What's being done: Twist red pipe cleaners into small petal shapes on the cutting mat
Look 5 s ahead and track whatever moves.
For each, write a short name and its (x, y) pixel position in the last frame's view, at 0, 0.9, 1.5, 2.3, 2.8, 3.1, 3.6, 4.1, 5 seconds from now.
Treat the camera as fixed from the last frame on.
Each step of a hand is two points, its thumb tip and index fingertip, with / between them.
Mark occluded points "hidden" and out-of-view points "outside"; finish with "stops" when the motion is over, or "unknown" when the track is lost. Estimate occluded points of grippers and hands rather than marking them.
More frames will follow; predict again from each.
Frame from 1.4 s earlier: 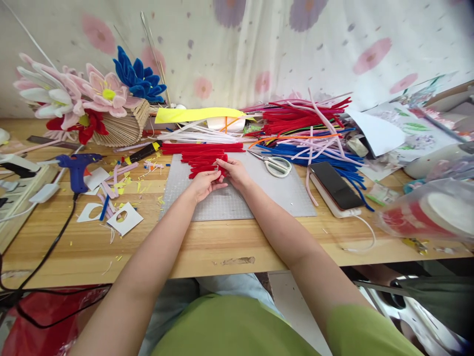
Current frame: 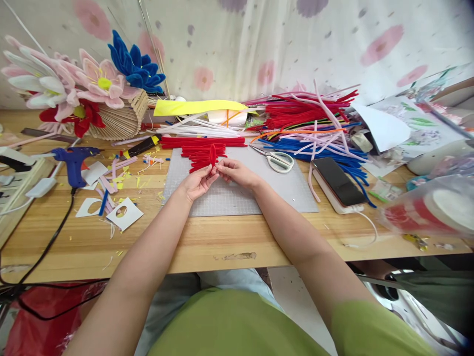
red pipe cleaner petal: (213, 157) (216, 161) (220, 163) (219, 165) (219, 159) stops
left hand: (210, 168)/(214, 165) (214, 171)/(216, 169) (226, 175)/(224, 171) (219, 170)/(218, 174) (218, 169)/(210, 159) (215, 170)/(215, 163) (218, 171)/(219, 171) stops
right hand: (216, 167)/(219, 173) (218, 168)/(224, 172) (213, 163)/(222, 168) (216, 167)/(221, 169) (216, 160)/(227, 166) (217, 158)/(227, 166) (214, 161)/(226, 167) (216, 166)/(220, 169) (215, 161)/(226, 166)

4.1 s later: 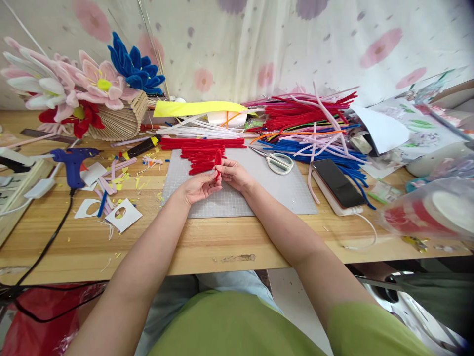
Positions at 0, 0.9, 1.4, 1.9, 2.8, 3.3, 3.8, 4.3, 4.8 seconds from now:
red pipe cleaner petal: (218, 163) (219, 160) (218, 161) (219, 166) (203, 170) stops
white-handled scissors: (273, 158) (273, 158) (273, 158) (273, 158) (269, 161) (244, 177) stops
left hand: (218, 172)/(220, 173) (218, 171)/(218, 171) (215, 170)/(219, 172) (226, 174)/(223, 175) (214, 173)/(210, 169) (212, 174)/(208, 170) stops
right hand: (215, 167)/(219, 170) (214, 162)/(225, 167) (213, 164)/(223, 168) (217, 171)/(221, 172) (277, 168)/(278, 163) (245, 190)/(251, 181) (242, 192)/(251, 185) (242, 190)/(251, 184) (240, 188)/(250, 181)

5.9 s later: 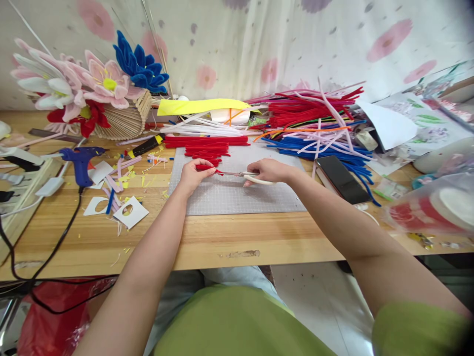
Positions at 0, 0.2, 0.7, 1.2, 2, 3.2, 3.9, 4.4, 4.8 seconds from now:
white-handled scissors: (245, 176) (245, 176) (244, 176) (246, 176) (246, 175) (247, 176) (233, 172) stops
right hand: (243, 186)/(255, 181) (244, 186)/(255, 181) (242, 186)/(254, 182) (244, 187)/(254, 182) (245, 184)/(253, 183) (248, 187)/(258, 182) (227, 178)/(240, 178) (229, 178)/(241, 173) (227, 179)/(238, 174)

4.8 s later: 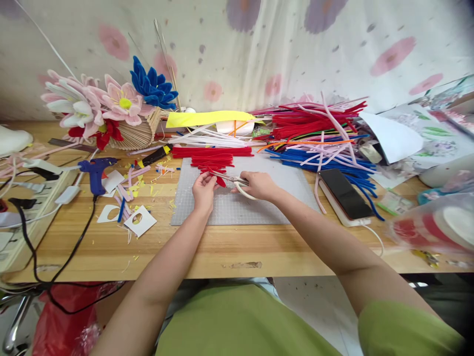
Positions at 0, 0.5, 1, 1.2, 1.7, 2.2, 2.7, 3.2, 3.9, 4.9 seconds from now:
red pipe cleaner petal: (218, 180) (217, 179) (217, 179) (218, 179) (202, 178) (224, 184) (223, 172) (230, 176) stops
white-handled scissors: (236, 182) (236, 181) (237, 181) (238, 180) (269, 164) (276, 169) stops
left hand: (217, 176)/(212, 173) (215, 176)/(212, 173) (216, 175)/(211, 172) (216, 175)/(211, 172) (204, 172)/(202, 167) (229, 188)/(229, 177) (227, 171)/(223, 166) (231, 181)/(230, 180) (229, 175)/(226, 183) (234, 179)/(232, 185)
right hand: (231, 190)/(242, 184) (232, 188)/(243, 183) (233, 186)/(244, 186) (234, 185)/(246, 185) (262, 172)/(270, 168) (276, 168)/(275, 161) (225, 180)/(227, 184) (230, 173)/(236, 176) (224, 173)/(229, 177) (224, 171)/(228, 178)

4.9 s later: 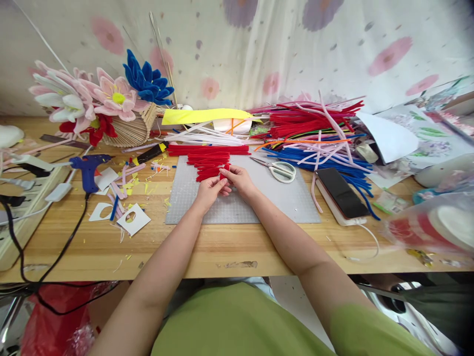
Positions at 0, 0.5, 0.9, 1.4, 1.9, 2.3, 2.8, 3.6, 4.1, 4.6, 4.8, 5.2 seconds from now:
red pipe cleaner petal: (224, 173) (228, 176) (228, 181) (226, 173) (225, 175) (226, 174) (223, 174) (218, 179) (217, 181) (225, 180) stops
left hand: (229, 177)/(228, 184) (232, 184)/(234, 185) (232, 182)/(235, 186) (227, 176)/(226, 181) (225, 175)/(222, 180) (226, 177)/(221, 182) (223, 179)/(221, 181) (222, 175)/(215, 183) (222, 178)/(214, 184) (228, 189)/(226, 190) (230, 189)/(220, 196) (230, 186)/(225, 195)
right hand: (220, 169)/(224, 176) (224, 168)/(229, 176) (220, 174)/(222, 175) (222, 170)/(230, 167) (223, 168)/(217, 171) (218, 171)/(215, 174) (228, 167)/(232, 176) (223, 174)/(226, 182) (221, 177)/(226, 184) (233, 167)/(235, 179) (222, 174)/(226, 182) (220, 175)/(222, 180)

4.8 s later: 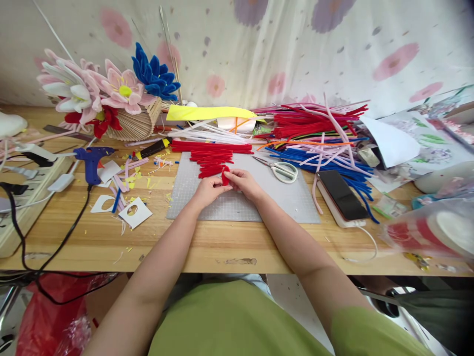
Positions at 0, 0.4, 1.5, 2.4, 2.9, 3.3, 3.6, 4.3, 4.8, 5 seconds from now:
left hand: (233, 187)/(222, 192) (232, 184)/(227, 192) (230, 180)/(231, 184) (224, 175)/(223, 174) (219, 177)/(220, 176) (220, 179)/(219, 179) (222, 177)/(221, 174) (219, 177)/(222, 173) stops

